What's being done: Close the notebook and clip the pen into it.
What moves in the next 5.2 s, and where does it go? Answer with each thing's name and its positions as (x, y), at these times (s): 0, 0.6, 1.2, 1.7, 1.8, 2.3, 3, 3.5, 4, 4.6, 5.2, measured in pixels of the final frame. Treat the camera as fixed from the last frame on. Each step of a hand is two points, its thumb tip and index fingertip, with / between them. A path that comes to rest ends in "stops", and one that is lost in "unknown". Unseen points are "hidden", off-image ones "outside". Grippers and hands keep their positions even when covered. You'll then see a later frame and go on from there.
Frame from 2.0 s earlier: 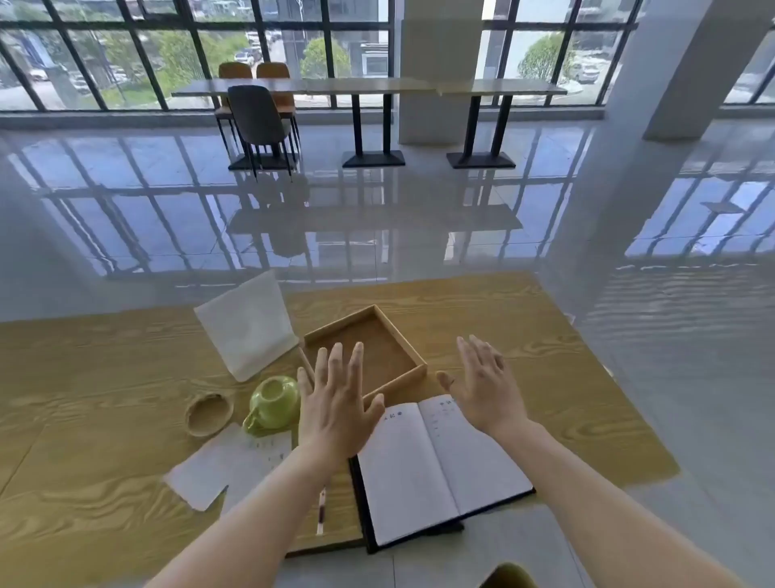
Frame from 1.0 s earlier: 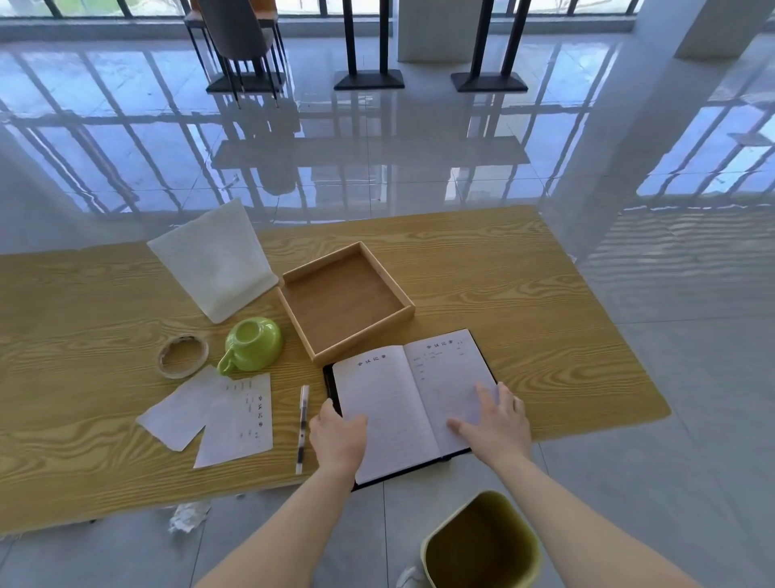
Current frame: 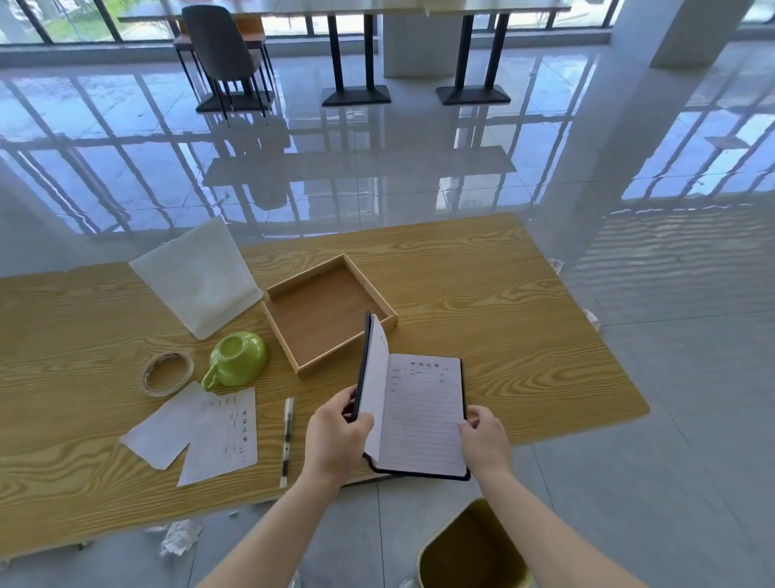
black and white pen: (287, 441) (287, 441) (287, 441) (287, 441) (287, 441) (287, 422) (335, 416) (428, 410) (472, 414) (485, 412) (433, 428)
left hand: (369, 414)/(366, 387) (444, 455)/(445, 428) (419, 468)/(412, 419) (396, 461)/(406, 419) (400, 464)/(406, 419) (297, 448)/(286, 433) (339, 432)/(333, 411) (427, 434)/(424, 408) (409, 466)/(418, 417) (399, 457)/(410, 427) (360, 445)/(366, 440)
right hand: (462, 420)/(467, 410) (455, 394)/(453, 420) (454, 418)/(447, 412) (439, 416)/(446, 394) (439, 417)/(448, 391) (430, 427)/(432, 395) (407, 411)/(415, 388) (429, 401)/(423, 405) (473, 403)/(470, 406) (487, 401)/(482, 402) (436, 406)/(433, 399)

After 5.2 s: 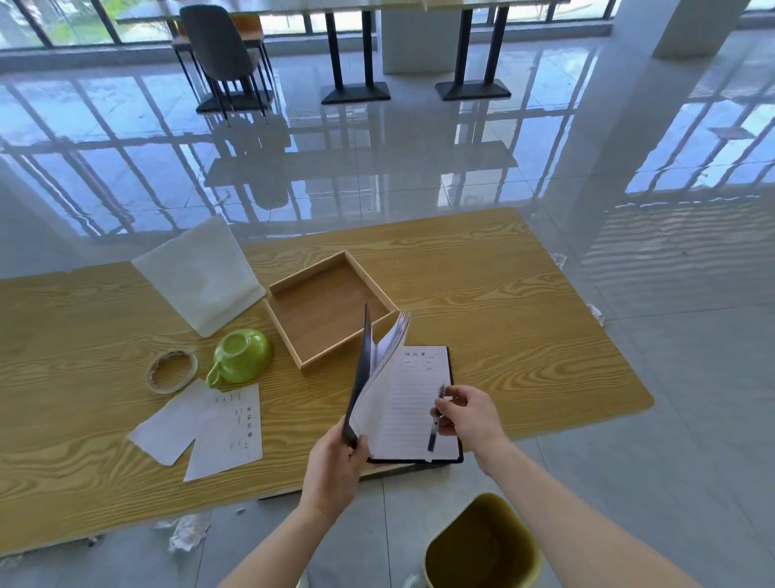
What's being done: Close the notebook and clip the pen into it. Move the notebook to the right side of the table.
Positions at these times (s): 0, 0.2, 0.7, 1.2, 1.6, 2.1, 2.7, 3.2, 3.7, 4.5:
black notebook: (402, 400) (392, 400) (389, 401) (408, 392) (415, 395) (416, 400) (415, 400) (423, 378) (441, 350) (476, 289)
black and white pen: (436, 422) (417, 414) (381, 416) hidden hidden hidden hidden hidden hidden hidden
left hand: (363, 439)/(369, 434) (352, 436)/(354, 435) (352, 436)/(349, 436) (389, 461)/(390, 411) (418, 462)/(418, 414) (406, 432)/(404, 402) (408, 434)/(384, 384) (412, 410)/(399, 370) (426, 376)/(415, 349) (473, 311)/(451, 292)
right hand: (439, 400)/(436, 393) (419, 396)/(416, 389) (404, 396)/(398, 383) (443, 357)/(415, 374) (441, 398)/(434, 391) (440, 409)/(456, 398) (442, 414)/(457, 412) (450, 399)/(458, 396) (471, 369)/(476, 371) (506, 301)/(503, 303)

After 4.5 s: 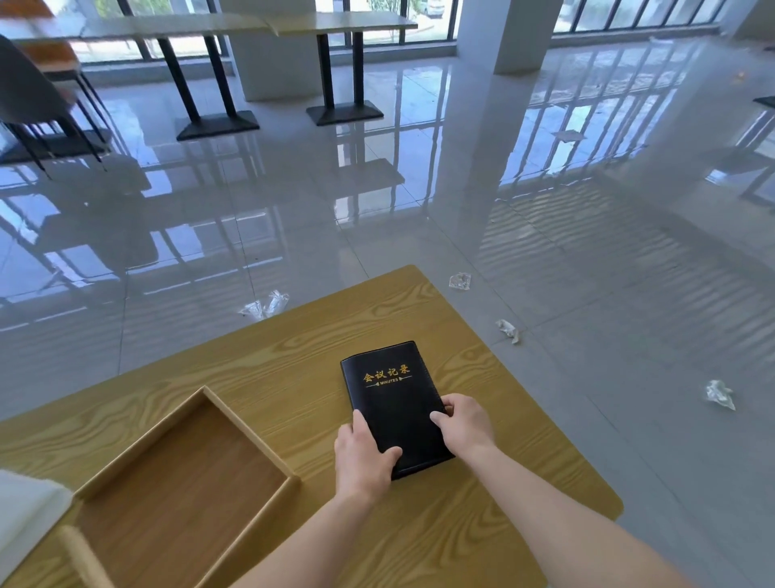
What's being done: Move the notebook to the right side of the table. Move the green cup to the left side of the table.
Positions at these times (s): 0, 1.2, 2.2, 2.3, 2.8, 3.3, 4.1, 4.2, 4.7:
black notebook: (395, 406) (403, 335) (406, 310) stops
left hand: (398, 445)/(364, 418) (412, 386)/(406, 342) (419, 353)/(413, 319) (419, 354)/(412, 319) (416, 348)/(405, 316) (381, 363)/(369, 328) (245, 468)/(213, 417) (215, 488)/(180, 437) outside
right hand: (434, 412)/(431, 412) (430, 379)/(424, 347) (440, 340)/(425, 318) (440, 340)/(425, 318) (437, 333)/(426, 313) (407, 343)/(404, 314) (278, 443)/(274, 396) (255, 462)/(249, 414) (118, 564)/(110, 508)

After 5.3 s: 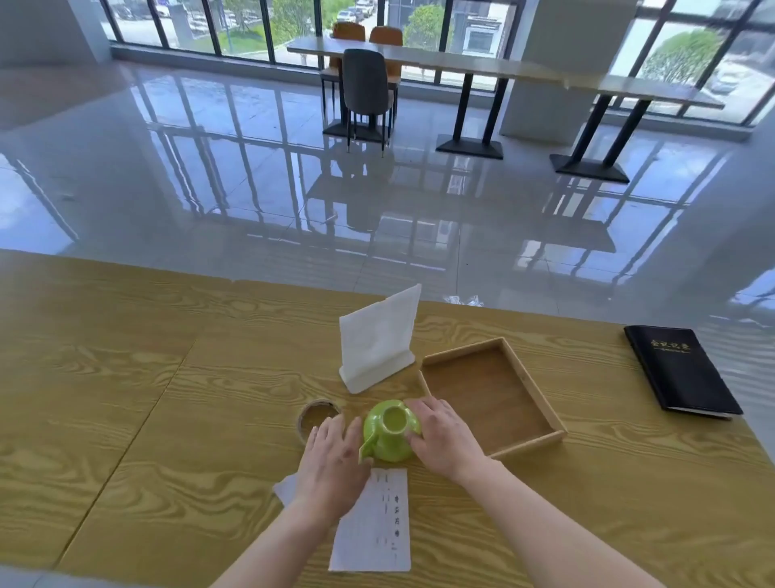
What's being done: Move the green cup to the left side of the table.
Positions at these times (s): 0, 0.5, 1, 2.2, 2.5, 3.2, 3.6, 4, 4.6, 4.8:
green cup: (390, 432) (387, 424) (392, 421) (384, 432) (384, 433) (372, 419) (320, 412) (259, 387) (224, 341) (224, 328)
left hand: (371, 454)/(358, 413) (365, 443)/(367, 444) (369, 443)/(366, 450) (359, 455)/(372, 468) (364, 463)/(361, 486) (359, 457)/(356, 476) (314, 452)/(308, 476) (251, 423)/(241, 446) (219, 377)/(209, 390) (219, 360)/(210, 373)
right hand: (406, 428)/(405, 397) (397, 439)/(394, 400) (393, 430)/(402, 392) (389, 405)/(385, 389) (407, 434)/(407, 417) (401, 422)/(399, 407) (351, 410)/(335, 409) (291, 388)/(277, 389) (257, 341)/(249, 339) (258, 328)/(247, 325)

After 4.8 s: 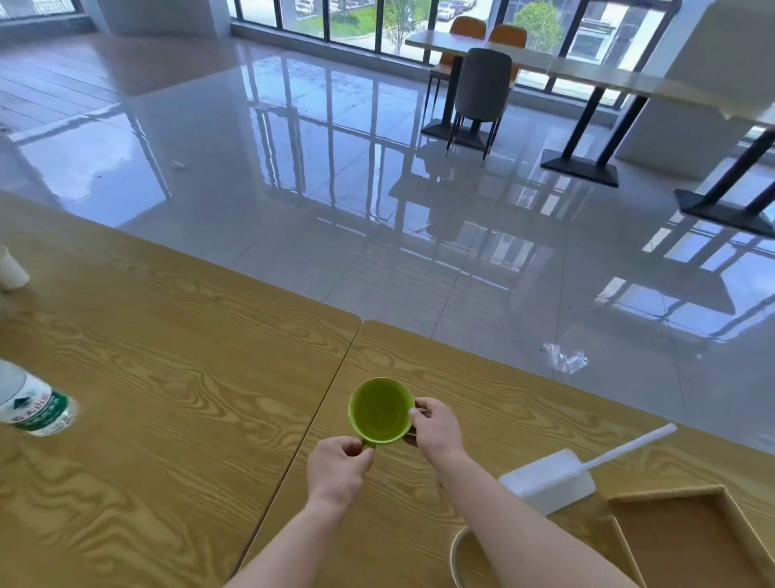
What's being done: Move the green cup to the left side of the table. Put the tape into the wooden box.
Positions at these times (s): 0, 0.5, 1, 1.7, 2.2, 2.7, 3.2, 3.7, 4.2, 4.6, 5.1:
green cup: (381, 410) (373, 378) stops
roll of tape: (470, 559) (470, 559) (470, 559) (470, 559) (470, 559) (470, 559) (470, 559) (470, 559) (482, 566) (500, 574) outside
shallow wooden box: (693, 543) (693, 543) (693, 543) (693, 543) (693, 543) (693, 543) (693, 543) (693, 543) (691, 572) (685, 565) (665, 568)
left hand: (372, 453)/(361, 469) (367, 411)/(364, 424) (367, 409)/(364, 410) (363, 405)/(363, 409) (350, 411)/(338, 399) (355, 428)/(345, 403) (391, 467)/(383, 430) (433, 540)/(428, 497) (472, 563)/(459, 518) (466, 554)/(461, 528) (523, 559)/(514, 534)
right hand: (414, 411)/(405, 407) (405, 378)/(396, 375) (400, 377)/(394, 370) (397, 378)/(394, 375) (399, 377)/(396, 377) (403, 398)/(406, 392) (429, 446)/(434, 434) (504, 552)/(506, 532) outside outside outside

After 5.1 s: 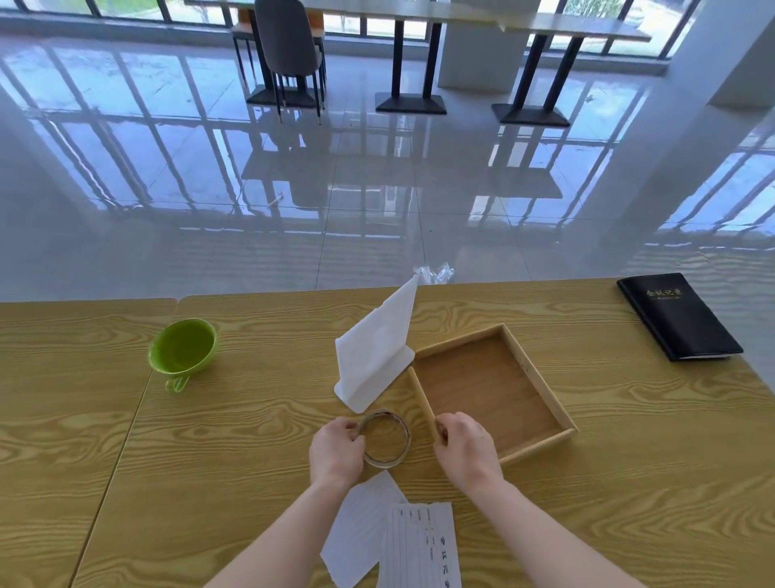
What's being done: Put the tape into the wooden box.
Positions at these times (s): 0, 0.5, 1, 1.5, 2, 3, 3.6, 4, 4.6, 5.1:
roll of tape: (383, 439) (388, 432) (388, 432) (388, 432) (388, 432) (417, 450) (499, 388) (490, 383) (484, 386) (484, 386)
white plastic sign stand: (375, 346) (381, 343) (404, 335) (416, 342) (417, 345) stops
shallow wooden box: (490, 394) (495, 388) (505, 375) (503, 372) (496, 373) stops
left hand: (358, 437)/(353, 422) (357, 376)/(357, 391) (405, 374)/(399, 367) (432, 392)/(409, 359) (434, 398)/(415, 365) (382, 449)/(391, 448) (426, 414)/(404, 397) (439, 399)/(422, 371) (434, 401)/(417, 373) (428, 402)/(415, 391)
right hand: (442, 439)/(438, 444) (440, 423)/(436, 421) (448, 394)/(447, 398) (446, 403)/(452, 410) (442, 404)/(446, 414) (451, 415)/(447, 418) (508, 376)/(507, 375) (497, 366)/(502, 364) (551, 374)/(555, 361) (562, 388)/(553, 375)

